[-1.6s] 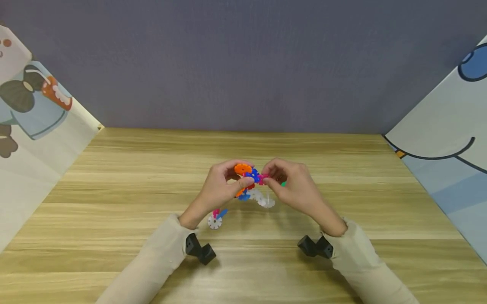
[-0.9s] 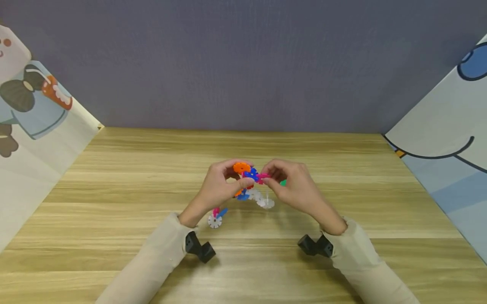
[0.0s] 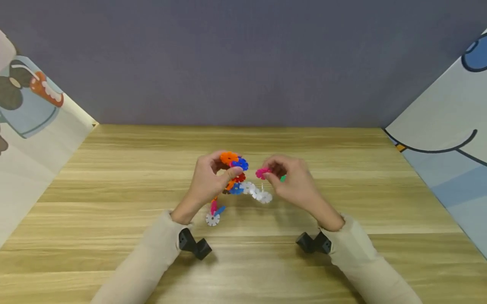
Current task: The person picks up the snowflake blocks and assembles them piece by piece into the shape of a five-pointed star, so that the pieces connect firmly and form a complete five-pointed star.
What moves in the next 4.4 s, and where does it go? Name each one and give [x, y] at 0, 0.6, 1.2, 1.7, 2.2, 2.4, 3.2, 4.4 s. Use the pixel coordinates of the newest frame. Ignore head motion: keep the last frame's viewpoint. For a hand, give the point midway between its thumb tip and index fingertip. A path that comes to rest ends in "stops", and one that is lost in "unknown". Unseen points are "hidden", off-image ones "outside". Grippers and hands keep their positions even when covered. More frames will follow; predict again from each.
large multicolored snowflake block assembly: [239, 180] [244, 185] [245, 186] [248, 183] [248, 190] [247, 190] [232, 182] [232, 186]
pink snowflake block: [263, 173] [259, 174] [258, 174] [260, 170] [255, 174] [255, 175] [240, 169] [238, 171]
white, pink and blue snowflake cluster: [214, 216] [214, 216] [214, 216] [214, 216] [214, 216] [214, 216] [214, 216] [226, 231]
left hand: [246, 164] [250, 170] [252, 171] [252, 166] [253, 175] [253, 178] [240, 169] [237, 169]
right hand: [264, 175] [258, 177] [257, 177] [263, 173] [258, 177] [256, 178] [236, 201] [235, 229]

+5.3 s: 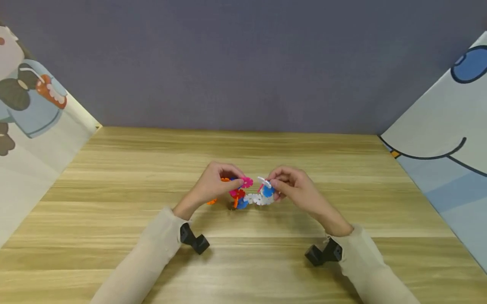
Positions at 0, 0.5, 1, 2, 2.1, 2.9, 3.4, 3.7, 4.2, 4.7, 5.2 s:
large multicolored snowflake block assembly: [240, 196] [242, 202] [241, 201] [241, 201] [241, 202] [244, 202] [245, 202] [245, 199] [259, 201] [254, 201] [251, 197]
pink snowflake block: [247, 182] [251, 188] [250, 188] [254, 189] [254, 189] [255, 188] [255, 188] [254, 184] hidden hidden hidden
white, pink and blue snowflake cluster: [266, 187] [265, 178] [266, 175] [266, 183] [266, 183] [268, 184] [267, 183] [264, 176] [259, 181] [253, 182] [248, 179]
left hand: [246, 183] [249, 187] [249, 187] [252, 191] [252, 191] [253, 191] [254, 189] [254, 184] [261, 183] [262, 185] [258, 182]
right hand: [271, 185] [268, 177] [273, 177] [261, 186] [261, 186] [262, 190] [261, 188] [267, 186] [266, 187] [273, 184] [301, 170]

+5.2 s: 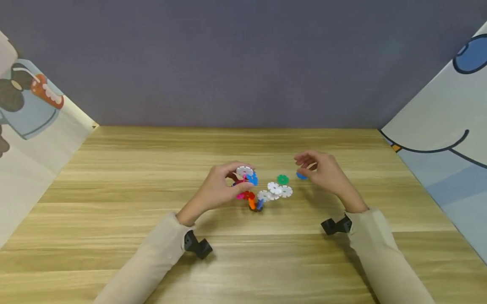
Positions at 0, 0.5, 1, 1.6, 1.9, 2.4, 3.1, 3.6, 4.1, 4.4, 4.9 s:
blue snowflake block: [301, 175] [301, 174] [301, 178] [299, 178] [300, 180] [292, 172] [269, 184] [265, 183] stops
right hand: [300, 165] [305, 170] [302, 181] [300, 180] [301, 182] [296, 174] [274, 185] [269, 187] stops

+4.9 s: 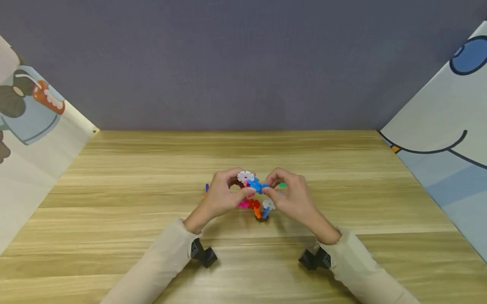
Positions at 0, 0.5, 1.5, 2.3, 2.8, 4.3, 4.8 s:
large multicolored snowflake block assembly: [253, 203] [252, 204] [219, 177] [217, 177] [219, 179] [235, 189] [235, 189]
white, pink and blue snowflake cluster: [247, 180] [245, 181] [202, 156] [203, 157] [207, 159] [224, 170] [224, 170]
blue snowflake block: [262, 187] [262, 187] [222, 160] [222, 161] [225, 163] [242, 176] [241, 175]
orange, pink and dark blue snowflake cluster: [206, 190] [206, 190] [206, 190] [207, 197] [221, 217] [253, 222] [260, 224]
left hand: [257, 187] [258, 187] [216, 160] [216, 160] [219, 163] [236, 175] [236, 175]
right hand: [267, 190] [265, 191] [263, 194] [210, 203] [223, 218] [250, 229] [260, 225]

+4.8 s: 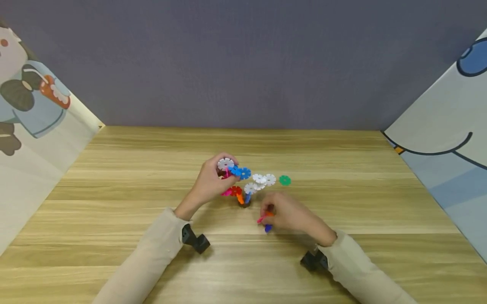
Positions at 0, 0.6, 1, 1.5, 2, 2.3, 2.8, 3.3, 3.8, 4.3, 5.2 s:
large multicolored snowflake block assembly: [238, 187] [244, 193] [248, 197] [249, 197] [251, 198] [251, 198] [252, 198] [253, 198] [255, 194] [263, 194] [255, 192]
white, pink and blue snowflake cluster: [228, 167] [235, 173] [240, 177] [241, 178] [241, 178] [241, 179] [240, 180] [240, 185] [239, 180] [242, 189] hidden
blue snowflake block: [245, 173] [253, 179] [258, 182] [259, 182] [259, 184] [258, 183] [259, 184] [259, 188] [258, 182] [255, 188] hidden
orange, pink and dark blue snowflake cluster: [266, 220] [275, 181] [273, 178] [273, 178] [277, 177] [278, 183] [277, 181] [276, 183] [276, 178] [269, 181] [254, 179]
left hand: [240, 172] [248, 178] [252, 181] [254, 183] [255, 183] [255, 183] [255, 185] [253, 189] [255, 184] [264, 183] [259, 181]
right hand: [263, 223] [277, 185] [276, 184] [273, 185] [270, 186] [267, 190] [270, 182] [268, 187] [268, 181] [268, 186] [287, 178]

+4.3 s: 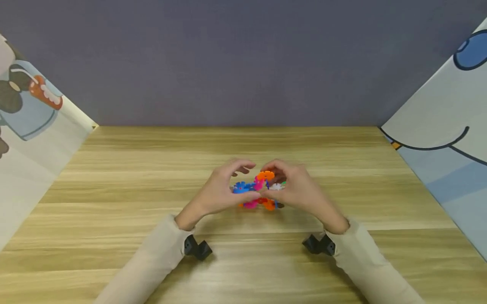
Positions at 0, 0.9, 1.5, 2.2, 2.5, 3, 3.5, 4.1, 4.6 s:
large multicolored snowflake block assembly: [259, 193] [251, 191] [250, 193] [251, 191] [248, 193] [245, 193] [247, 193] [251, 194] [252, 199]
orange, pink and dark blue snowflake cluster: [264, 180] [249, 178] [249, 180] [247, 176] [247, 175] stops
green snowflake block: [283, 183] [283, 183] [283, 179] [276, 173] [260, 187] [259, 187] [258, 184] [260, 181] [257, 184]
left hand: [260, 182] [254, 180] [256, 184] [253, 181] [252, 179] [250, 176] [250, 176] [251, 176] [252, 180]
right hand: [263, 185] [283, 176] [284, 183] [278, 173] [265, 186] [261, 190] [262, 186] stops

